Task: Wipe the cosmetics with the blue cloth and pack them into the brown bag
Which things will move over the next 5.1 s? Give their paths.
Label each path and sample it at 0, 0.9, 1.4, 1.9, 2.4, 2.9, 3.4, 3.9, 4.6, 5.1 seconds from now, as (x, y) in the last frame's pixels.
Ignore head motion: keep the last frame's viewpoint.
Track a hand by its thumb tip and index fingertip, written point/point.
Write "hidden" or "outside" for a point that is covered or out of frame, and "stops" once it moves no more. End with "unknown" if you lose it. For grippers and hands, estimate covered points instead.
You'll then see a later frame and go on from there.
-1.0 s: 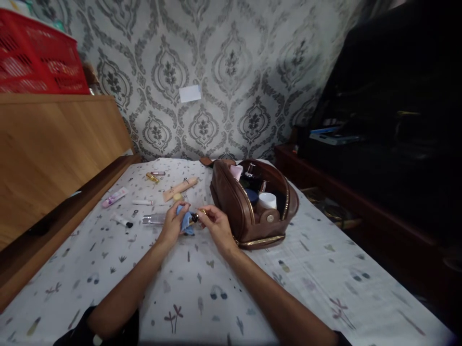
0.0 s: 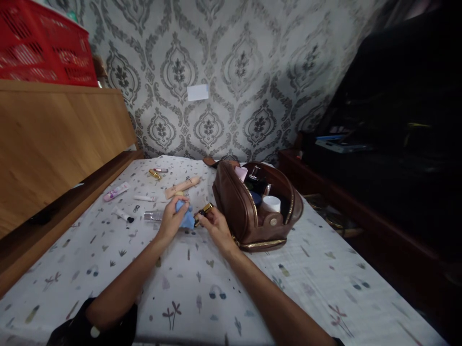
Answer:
blue cloth: (186, 216) (187, 222) (186, 220) (185, 223) (189, 222) (185, 217) (222, 185) stops
small dark bottle with gold cap: (204, 211) (197, 217) (195, 221) (194, 224) (203, 214) (202, 214) (252, 192) (303, 170) (229, 162) hidden
left hand: (190, 202)/(188, 202) (196, 207)/(197, 211) (194, 207)/(192, 209) (195, 206)/(193, 210) (194, 205)/(194, 207) (195, 202)/(191, 205) (235, 172)/(233, 172) (229, 173)/(243, 169) (224, 177)/(237, 169) (226, 176)/(238, 170)
right hand: (196, 214)/(199, 213) (194, 223)/(196, 220) (193, 218)/(189, 220) (194, 219)/(191, 210) (193, 218)/(201, 213) (198, 215)/(197, 216) (251, 195)/(247, 187) (302, 170)/(299, 167) (233, 165)/(228, 162) (227, 169)/(221, 164)

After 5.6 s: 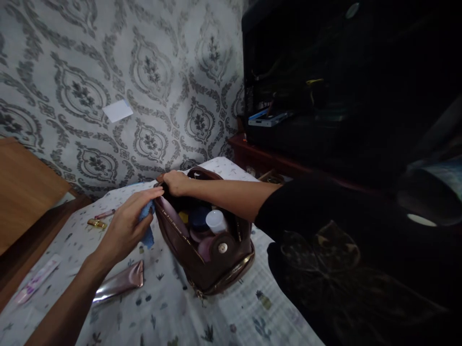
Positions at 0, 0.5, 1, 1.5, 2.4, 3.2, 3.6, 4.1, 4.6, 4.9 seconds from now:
blue cloth: (147, 226) (147, 225) (147, 225) (149, 224) (123, 236) hidden hidden (79, 260) (94, 321) (96, 328)
gold cosmetic tube: (97, 224) (97, 224) (97, 224) (97, 224) (97, 224) hidden hidden (91, 237) (124, 296) (129, 295)
left hand: (149, 213)/(164, 192) (150, 212)/(166, 192) (150, 211)/(165, 192) (152, 213)/(168, 192) (118, 225)/(128, 202) unknown

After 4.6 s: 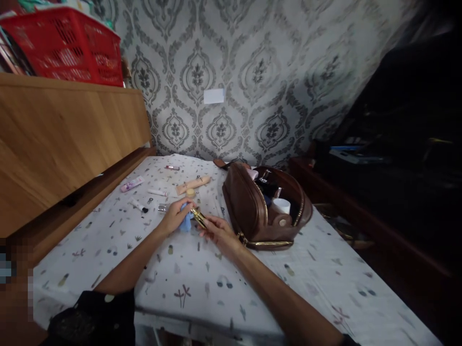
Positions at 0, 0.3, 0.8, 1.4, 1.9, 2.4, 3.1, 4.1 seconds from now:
blue cloth: (186, 218) (185, 222) (184, 221) (183, 220) (182, 220) (184, 217) (195, 225) (191, 226)
gold cosmetic tube: (199, 217) (199, 219) (202, 215) (204, 215) (204, 217) (201, 214) (204, 215) (199, 228)
left hand: (194, 203)/(195, 209) (192, 203)/(187, 213) (195, 209)/(197, 206) (195, 208)/(196, 208) (194, 208)/(195, 207) (193, 203)/(194, 204) (207, 217)/(208, 207) (203, 208)/(202, 215)
right hand: (202, 220)/(198, 220) (197, 227)/(200, 216) (203, 224)/(205, 217) (211, 211)/(206, 222) (209, 211)/(207, 225) (204, 217)/(204, 224) (203, 218)/(207, 219) (208, 215)/(205, 216)

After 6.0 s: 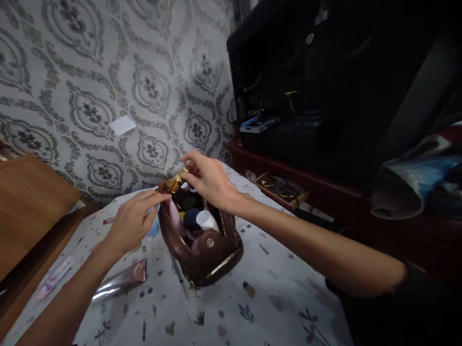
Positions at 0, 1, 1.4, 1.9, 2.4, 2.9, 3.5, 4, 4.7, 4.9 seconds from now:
blue cloth: (153, 225) (147, 233) (147, 233) (147, 233) (147, 234) (148, 234) (154, 233) (120, 281) (109, 275) (107, 274)
left hand: (153, 205)/(171, 198) (151, 212)/(165, 206) (152, 212)/(165, 207) (151, 213)/(163, 207) (152, 214)/(164, 205) (153, 212)/(166, 204) (152, 218)/(168, 201) (114, 259)/(123, 248) (113, 228)/(117, 215) (109, 222)/(111, 214)
right hand: (184, 173)/(178, 165) (170, 201)/(165, 193) (162, 198)/(163, 197) unknown

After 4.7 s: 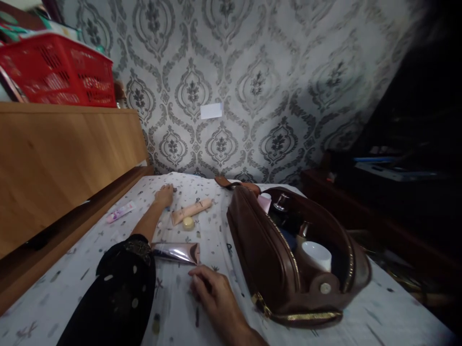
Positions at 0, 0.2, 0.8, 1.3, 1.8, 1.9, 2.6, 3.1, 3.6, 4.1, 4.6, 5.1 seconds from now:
blue cloth: (161, 238) (158, 235) (150, 227) (136, 239) (170, 295) (165, 308) (179, 303) (173, 292) (176, 302) (163, 301) (160, 321) (168, 311)
small pink lip gloss tube: (171, 191) (172, 192) (157, 220) (153, 220) (187, 280) (186, 287) (196, 289) (189, 290) (197, 294) (192, 298) (192, 293) (198, 293)
left hand: (169, 197)/(174, 187) (169, 190)/(171, 183) (155, 218)/(159, 215) (148, 226)/(151, 221) (183, 304)/(189, 274) (175, 314)/(178, 269) (175, 299)/(193, 289) (165, 297)/(175, 278) (180, 311)/(182, 285) (163, 306)/(172, 293) (174, 316)/(180, 306) (174, 311)/(177, 296)
right hand: (193, 277)/(187, 282) (195, 277)/(188, 283) (193, 281)/(185, 281) (192, 285)/(187, 283) (188, 298)/(193, 278) (187, 301)/(194, 277) (187, 307)/(188, 281) (185, 305)/(184, 281) (182, 301)/(183, 295) (181, 319)/(179, 293) (185, 312)/(183, 286) (184, 315)/(188, 289)

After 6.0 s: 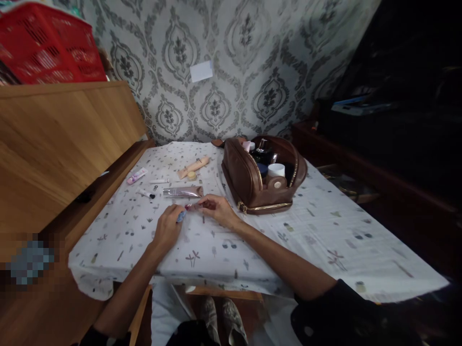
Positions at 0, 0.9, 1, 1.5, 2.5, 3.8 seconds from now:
left hand: (177, 218)/(186, 216) (189, 211)/(194, 210) (191, 211)/(195, 209) (177, 217)/(184, 216) stops

